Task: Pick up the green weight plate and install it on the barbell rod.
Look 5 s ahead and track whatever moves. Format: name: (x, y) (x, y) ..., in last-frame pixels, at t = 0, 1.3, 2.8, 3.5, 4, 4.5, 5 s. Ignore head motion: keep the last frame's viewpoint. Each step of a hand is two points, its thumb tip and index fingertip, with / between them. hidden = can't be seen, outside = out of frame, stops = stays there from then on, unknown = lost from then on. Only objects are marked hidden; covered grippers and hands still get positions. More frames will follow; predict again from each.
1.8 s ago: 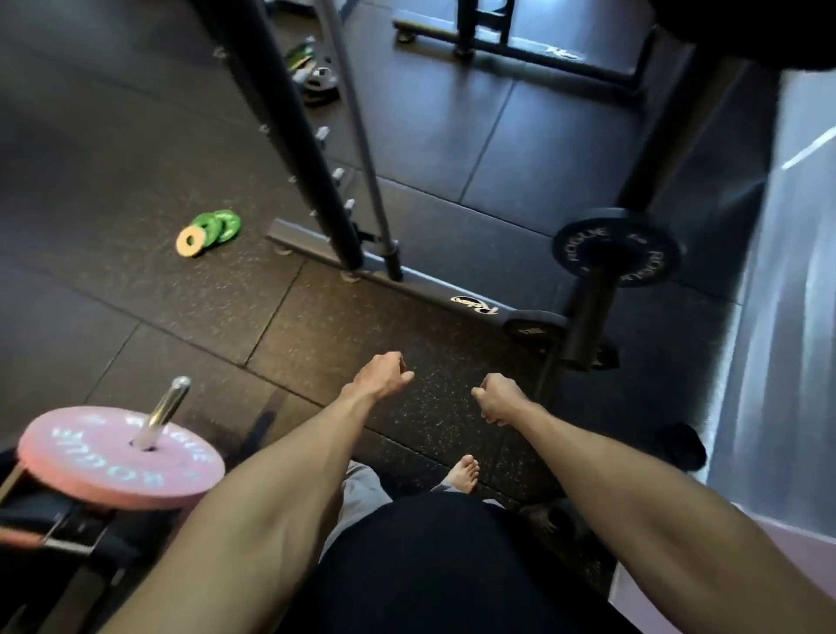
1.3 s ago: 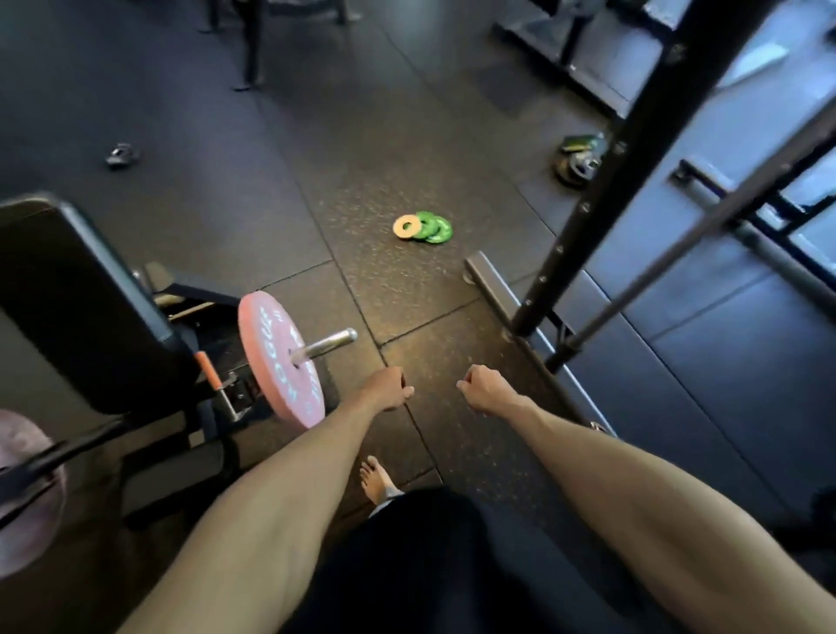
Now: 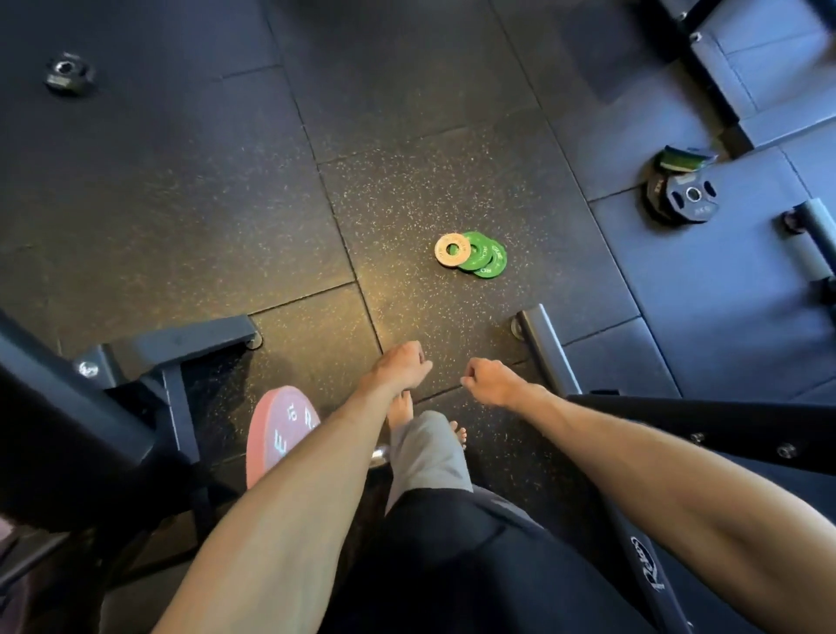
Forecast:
green Rogue weight plate: (490, 259) (490, 259) (492, 257) (490, 257) (508, 267) (552, 242) (558, 227)
green Rogue weight plate: (474, 251) (474, 251) (474, 251) (469, 254) (500, 242) (549, 201) (566, 172)
left hand: (429, 363)/(420, 364) (489, 226)/(484, 228) (498, 243)/(501, 242) (474, 246)/(484, 243) (505, 234)/(500, 229) (553, 188)/(554, 188) (583, 159)/(583, 161)
right hand: (464, 378)/(470, 381) (500, 247)/(493, 250) (496, 257)/(506, 274) (495, 267)/(493, 271) (514, 273)/(513, 280) (560, 247)/(557, 260) (569, 237)/(568, 258)

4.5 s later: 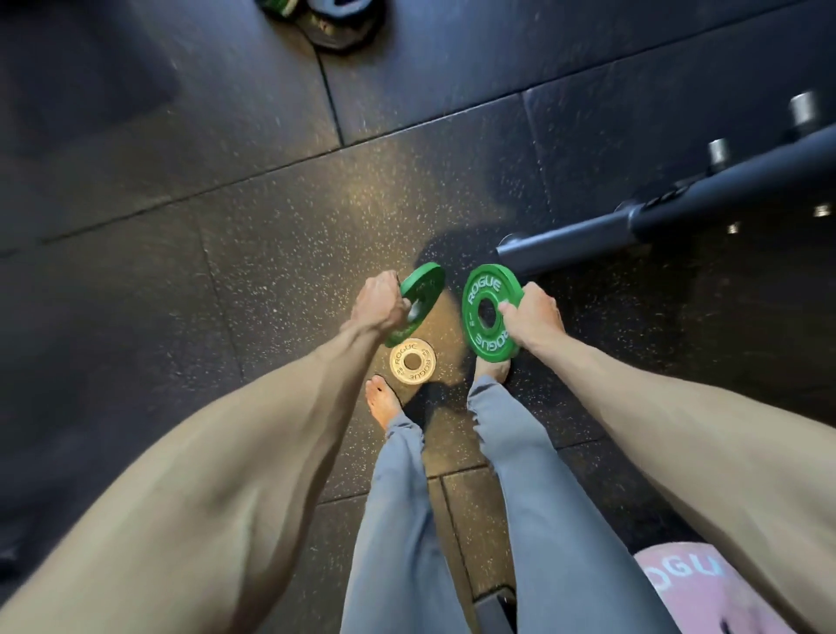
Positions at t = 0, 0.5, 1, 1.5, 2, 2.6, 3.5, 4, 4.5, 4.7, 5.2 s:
green Rogue weight plate: (491, 312) (623, 468) outside outside outside outside outside outside outside outside outside
green Rogue weight plate: (415, 302) (456, 383) (698, 510) outside outside outside outside outside outside outside outside
left hand: (399, 301)/(398, 298) (448, 367)/(444, 357) (828, 530)/outside outside outside outside outside outside outside outside outside
right hand: (502, 302)/(517, 302) (656, 467)/(685, 457) outside outside outside outside outside outside outside outside outside

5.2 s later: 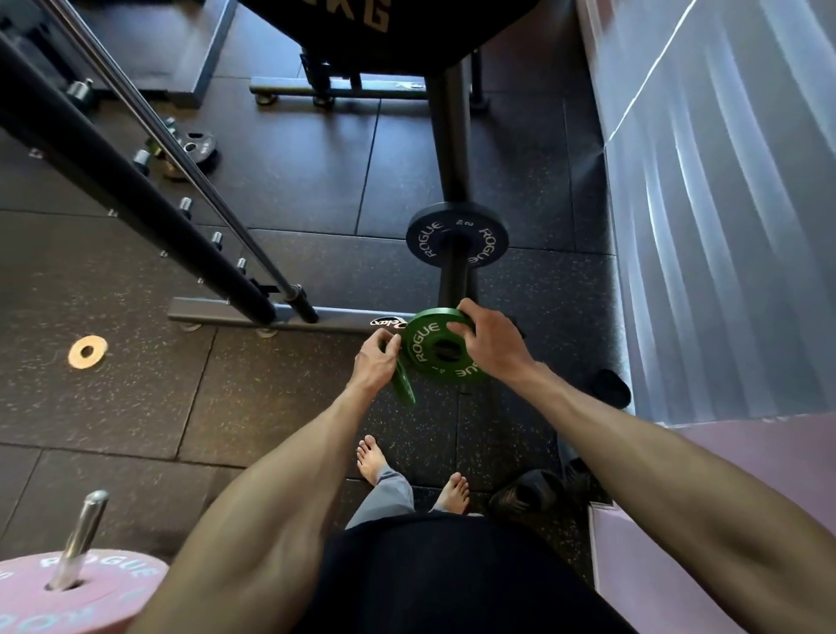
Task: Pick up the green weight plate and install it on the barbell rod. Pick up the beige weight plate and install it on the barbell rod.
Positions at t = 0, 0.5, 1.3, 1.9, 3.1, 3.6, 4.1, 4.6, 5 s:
green Rogue weight plate: (447, 346) (440, 281) (453, 247) stops
green Rogue weight plate: (401, 379) (385, 376) (432, 374) (443, 351) (450, 267) stops
left hand: (399, 335)/(400, 348) (380, 354)/(375, 342) (428, 348)/(434, 338) (434, 331)/(438, 321) (405, 295)/(393, 285) (283, 440)/(278, 444) (85, 501)/(88, 507) outside outside
right hand: (451, 324)/(461, 325) (453, 272)/(459, 266) (470, 345)/(470, 354) (471, 346)/(480, 347) (489, 322)/(499, 320) (332, 419)/(341, 416) (106, 459)/(126, 451) outside/(9, 452) outside

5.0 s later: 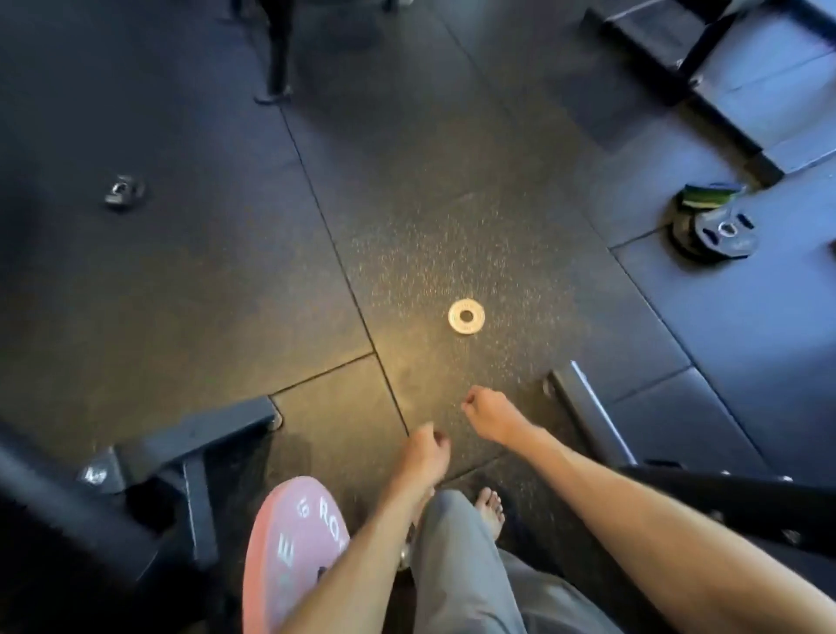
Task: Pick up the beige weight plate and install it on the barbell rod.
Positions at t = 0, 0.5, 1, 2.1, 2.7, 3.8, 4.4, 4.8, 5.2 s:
small beige Rogue weight plate: (466, 316) (466, 316) (466, 316) (484, 249) (497, 175) outside outside outside outside
left hand: (441, 439)/(439, 438) (428, 324)/(429, 330) (447, 309)/(445, 313) (481, 238)/(466, 235) (489, 148)/(476, 153) outside outside outside outside
right hand: (468, 402)/(470, 408) (459, 317)/(459, 327) (468, 316)/(470, 321) (489, 245)/(508, 252) (500, 165)/(508, 192) outside outside outside outside

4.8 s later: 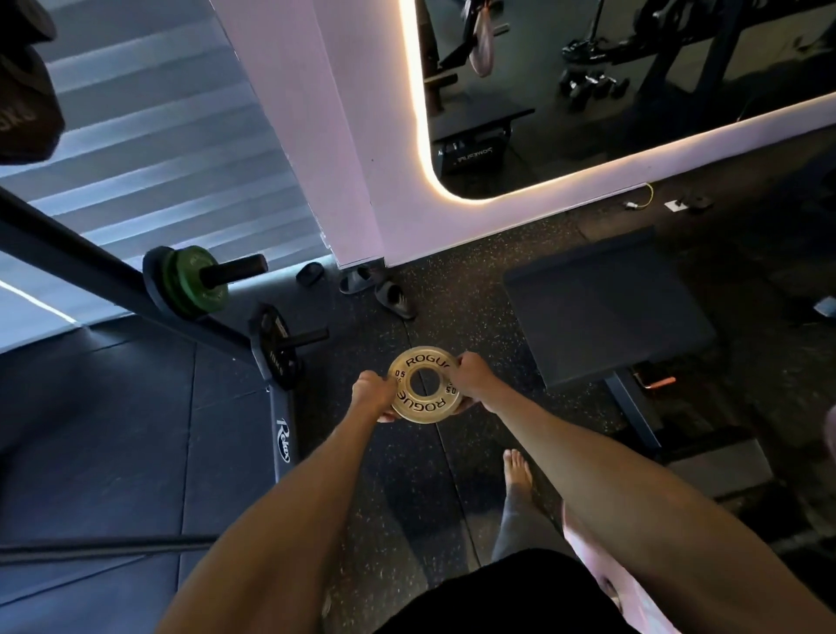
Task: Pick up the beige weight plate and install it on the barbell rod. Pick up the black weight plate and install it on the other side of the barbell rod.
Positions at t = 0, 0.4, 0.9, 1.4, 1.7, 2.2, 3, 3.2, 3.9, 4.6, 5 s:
small beige Rogue weight plate: (425, 383) (417, 308) (332, 275) (267, 269) (260, 271) (228, 278) (226, 284) (226, 284) hidden hidden hidden
left hand: (394, 377)/(387, 392) (392, 306)/(388, 322) (312, 272)/(312, 291) (255, 272)/(250, 286) (256, 276)/(249, 285) (220, 276)/(217, 283) (390, 360)/(397, 368) (437, 399)/(446, 404) (645, 560)/(645, 560) outside outside
right hand: (442, 371)/(449, 372) (430, 289)/(436, 292) (342, 253)/(344, 248) (270, 239)/(262, 236) (267, 239)/(252, 239) (228, 249)/(223, 252) (360, 345)/(360, 352) (407, 396)/(404, 404) (613, 567)/(608, 571) outside outside

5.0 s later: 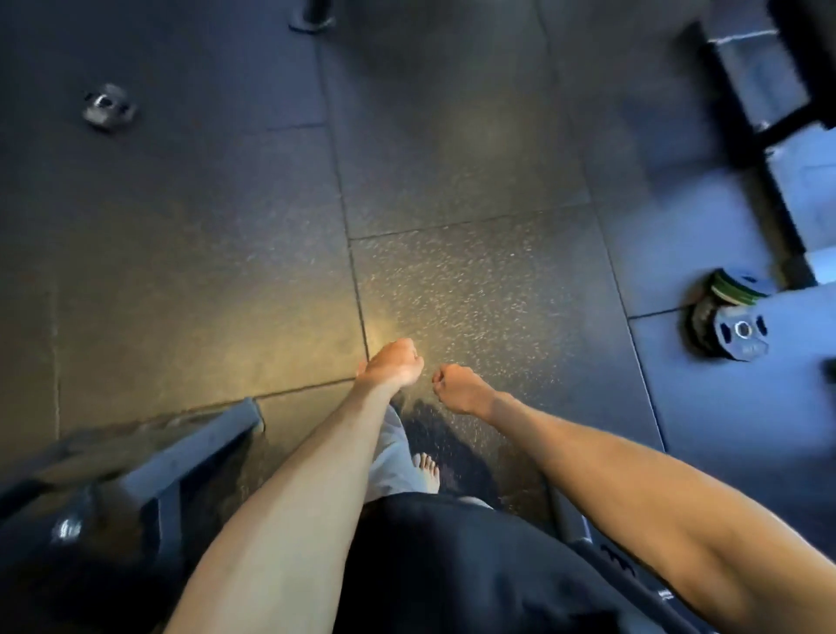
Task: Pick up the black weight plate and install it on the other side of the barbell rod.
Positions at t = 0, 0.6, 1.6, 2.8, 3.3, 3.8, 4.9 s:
black 5 kg Hammer Strength plate: (742, 331) (742, 331) (742, 331) (748, 329) (731, 329) (781, 340) outside
left hand: (417, 358)/(413, 363) (580, 178)/(570, 180) outside unknown
right hand: (441, 385)/(440, 389) (611, 200)/(600, 209) outside (735, 325)/(723, 330) (716, 336)/(705, 346) (781, 357)/(764, 364) outside

